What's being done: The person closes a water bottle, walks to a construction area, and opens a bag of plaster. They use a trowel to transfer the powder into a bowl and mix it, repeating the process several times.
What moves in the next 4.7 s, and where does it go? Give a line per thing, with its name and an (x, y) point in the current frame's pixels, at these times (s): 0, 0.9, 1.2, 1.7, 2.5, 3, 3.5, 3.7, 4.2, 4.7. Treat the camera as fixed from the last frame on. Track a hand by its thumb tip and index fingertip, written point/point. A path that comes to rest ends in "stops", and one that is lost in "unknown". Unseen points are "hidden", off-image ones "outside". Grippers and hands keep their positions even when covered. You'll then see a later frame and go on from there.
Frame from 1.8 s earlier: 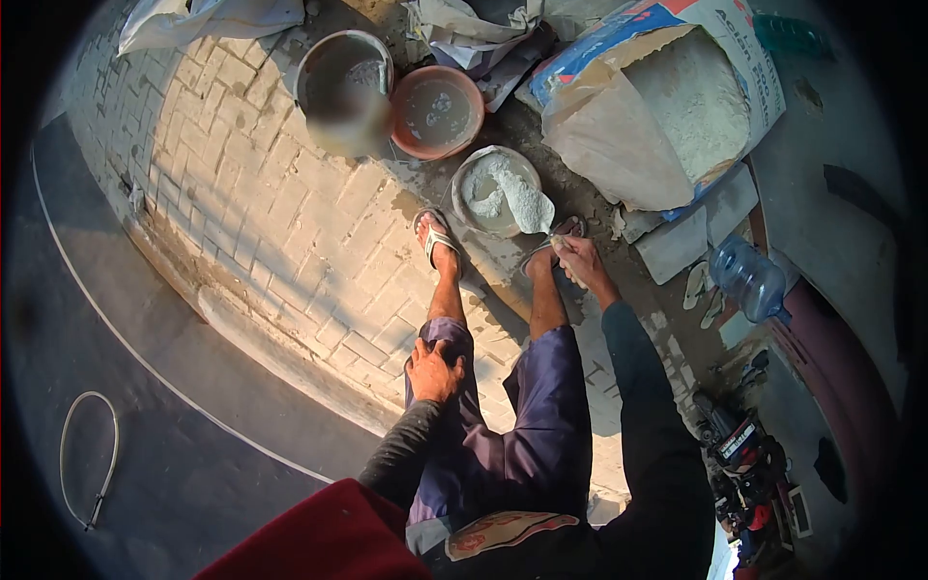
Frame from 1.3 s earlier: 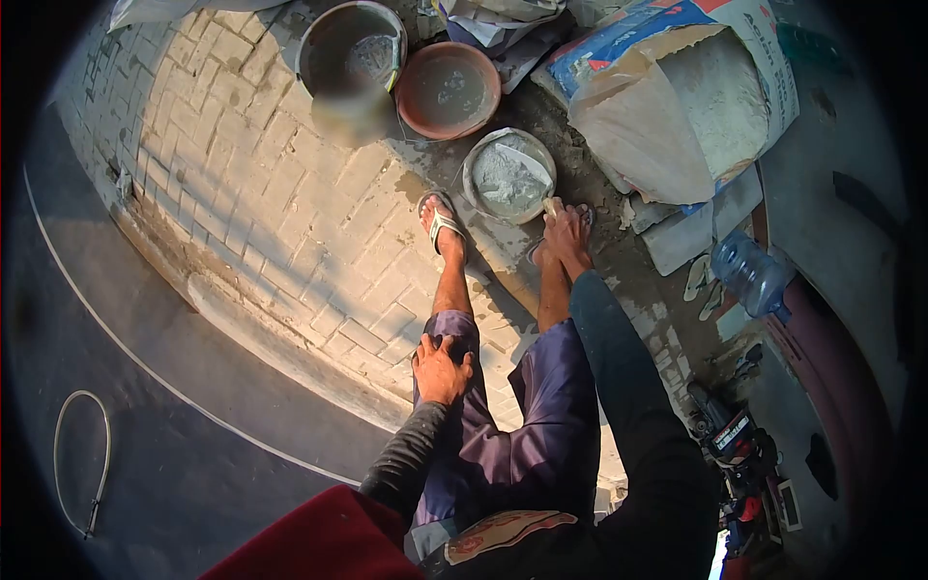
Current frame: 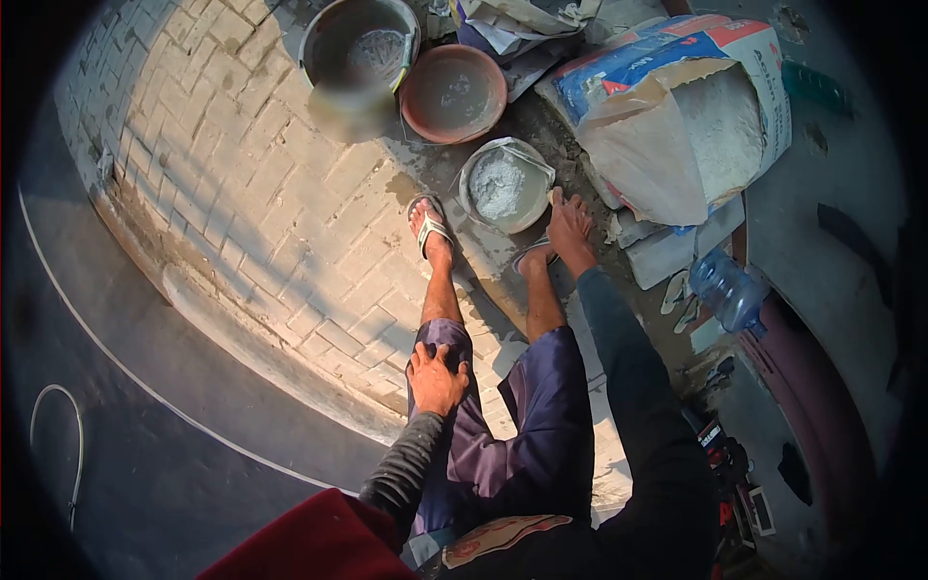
metal trowel with wooden handle: (542, 173) (515, 192) (537, 181) (510, 188) (530, 179) (508, 209) (520, 185) (523, 188) (495, 167) (527, 190)
right hand: (554, 208)/(556, 191) (519, 225)/(521, 214) (540, 216)/(545, 205) (518, 214)/(518, 208) (524, 194)/(528, 192) (514, 211)/(513, 220) (521, 213)/(524, 195) (523, 217)/(527, 204) (507, 191)/(506, 189) (542, 217)/(538, 200)

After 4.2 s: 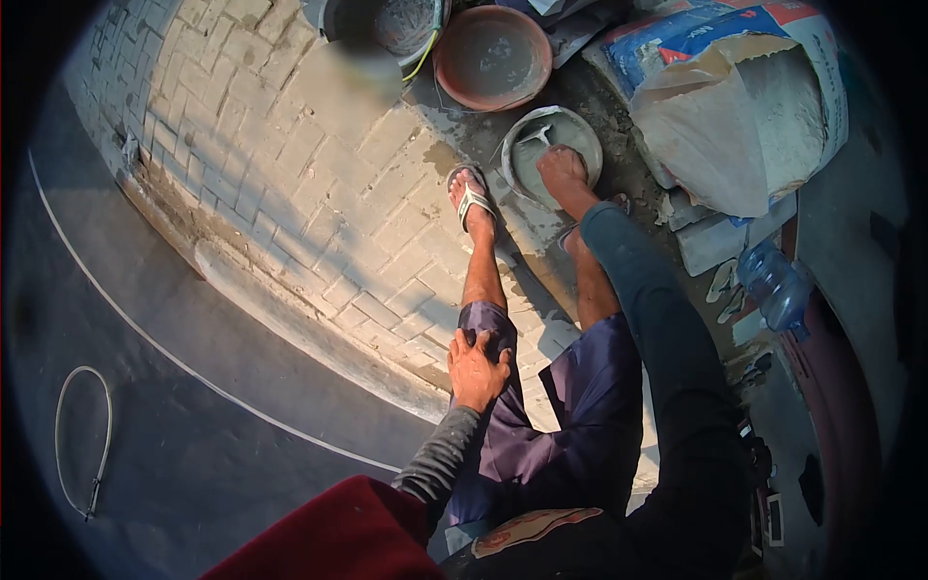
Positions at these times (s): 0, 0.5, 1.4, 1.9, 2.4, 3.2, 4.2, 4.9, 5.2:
metal trowel with wooden handle: (541, 138) (576, 164) (563, 179) (573, 160) (580, 172) (556, 177) (564, 181) (576, 166) (559, 179)
right hand: (554, 164)/(554, 162) (592, 195)/(588, 176) (562, 192)/(562, 194) (576, 191)/(579, 168) (581, 204)/(586, 183) (556, 188)/(551, 189) (565, 192)/(571, 187) (572, 181)/(578, 164) (560, 195)/(564, 192)

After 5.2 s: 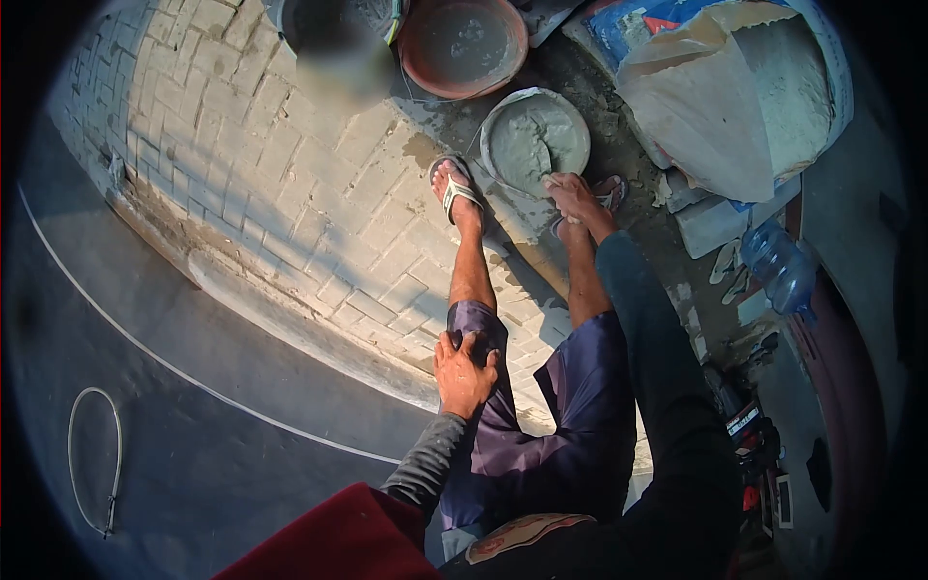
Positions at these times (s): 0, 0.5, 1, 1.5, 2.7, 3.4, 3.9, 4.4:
metal trowel with wooden handle: (545, 165) (560, 148) (549, 164) (550, 160) (568, 175) (564, 158) stops
right hand: (547, 182)/(552, 179) (558, 172)/(558, 152) (556, 167)/(556, 179) (551, 165)/(555, 178) (575, 196)/(576, 190) (560, 175)/(571, 169) (569, 188)/(579, 179) (559, 170)/(568, 174)

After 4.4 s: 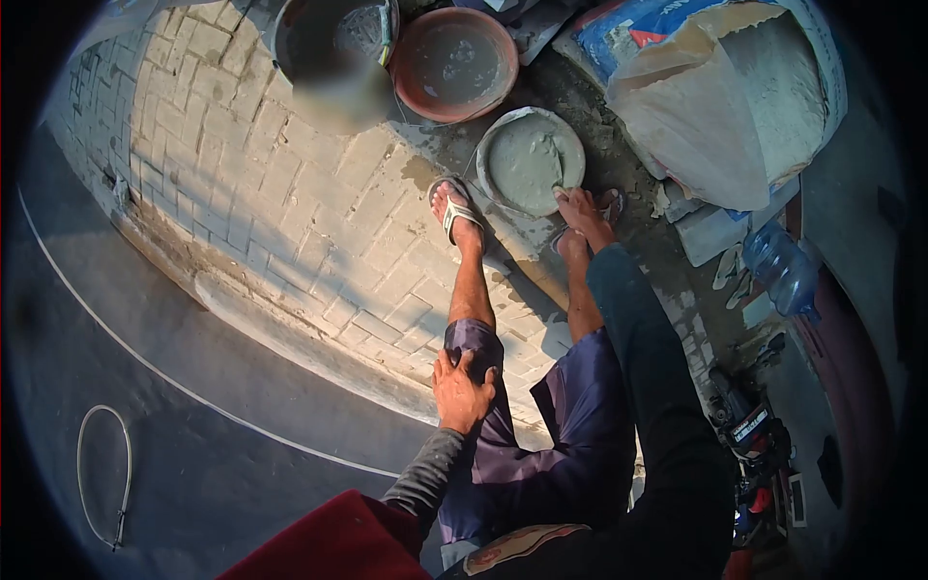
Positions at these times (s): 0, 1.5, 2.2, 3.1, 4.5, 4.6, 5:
metal trowel with wooden handle: (557, 175) (538, 181) (534, 178) (538, 180) (550, 193) stops
right hand: (556, 188)/(564, 191) (541, 187)/(552, 200) (538, 186)/(548, 198) (546, 207)/(554, 197) (565, 230)/(577, 212) (565, 229)/(576, 211) (573, 220)/(582, 208)

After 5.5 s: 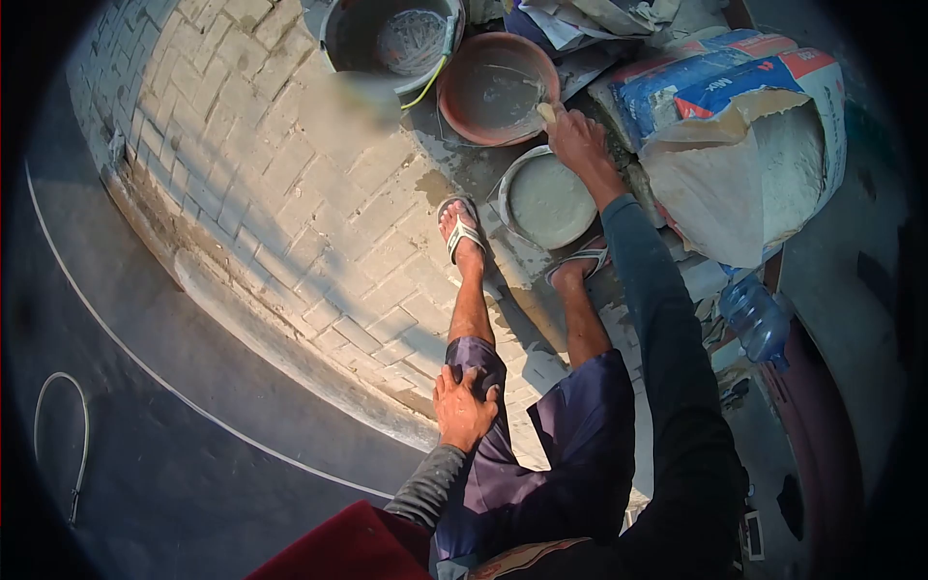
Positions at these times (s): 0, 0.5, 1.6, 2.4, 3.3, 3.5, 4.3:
metal trowel with wooden handle: (528, 93) (506, 110) (515, 115) (532, 92) (508, 107) (539, 106) (776, 200)
left hand: (492, 388)/(474, 366) (486, 384)/(472, 366) (490, 384)/(475, 365) (496, 387)/(472, 366) (491, 383)/(475, 366) (490, 383)/(474, 364) (510, 371)/(474, 349)
right hand: (549, 123)/(559, 108) (520, 123)/(534, 127) (528, 146)/(540, 145) (542, 121)/(550, 108) (523, 129)/(529, 118) (553, 148)/(560, 128) (783, 271)/(771, 246)

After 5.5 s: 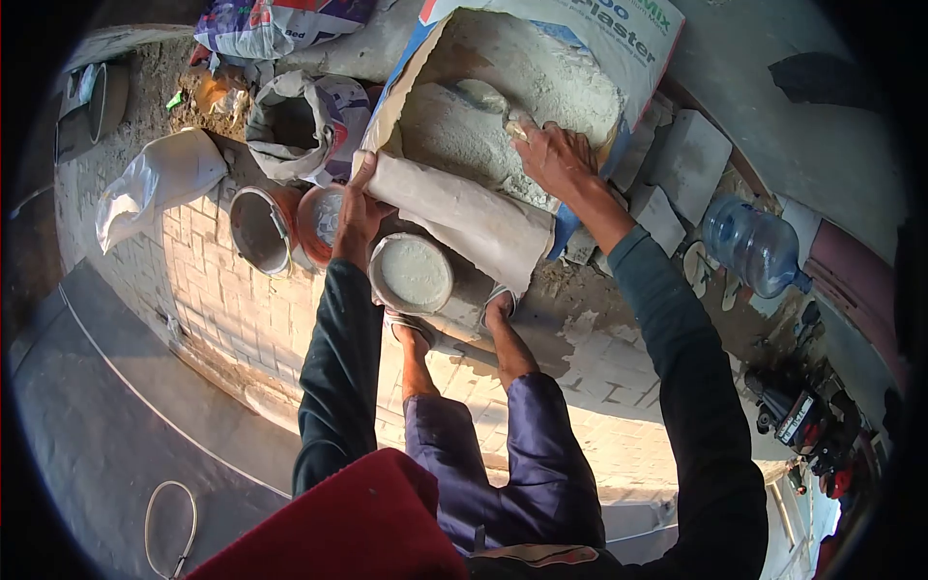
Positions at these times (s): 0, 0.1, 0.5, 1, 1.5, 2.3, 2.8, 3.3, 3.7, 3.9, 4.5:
metal trowel with wooden handle: (493, 107) (493, 129) (602, 111) (536, 65) (543, 79) (552, 101) (508, 164) (508, 172) stops
left hand: (368, 150)/(385, 154) (372, 151)/(383, 153) (398, 130)/(400, 144) (384, 162)/(381, 157) (447, 101)/(392, 40) (406, 280)/(412, 273) (410, 297)/(417, 287) (446, 330)/(457, 322) (473, 304)/(484, 279) (485, 248)/(472, 242) (461, 268)/(462, 277)
right hand: (519, 147)/(525, 120) (526, 163)/(530, 134) (625, 168)/(638, 151) (559, 102)/(571, 87) (541, 161)/(548, 146) (578, 137)/(594, 120) (530, 188)/(549, 183) (530, 184)/(545, 178) (530, 185)/(546, 180) (529, 188)/(545, 181) (529, 185)/(549, 172)

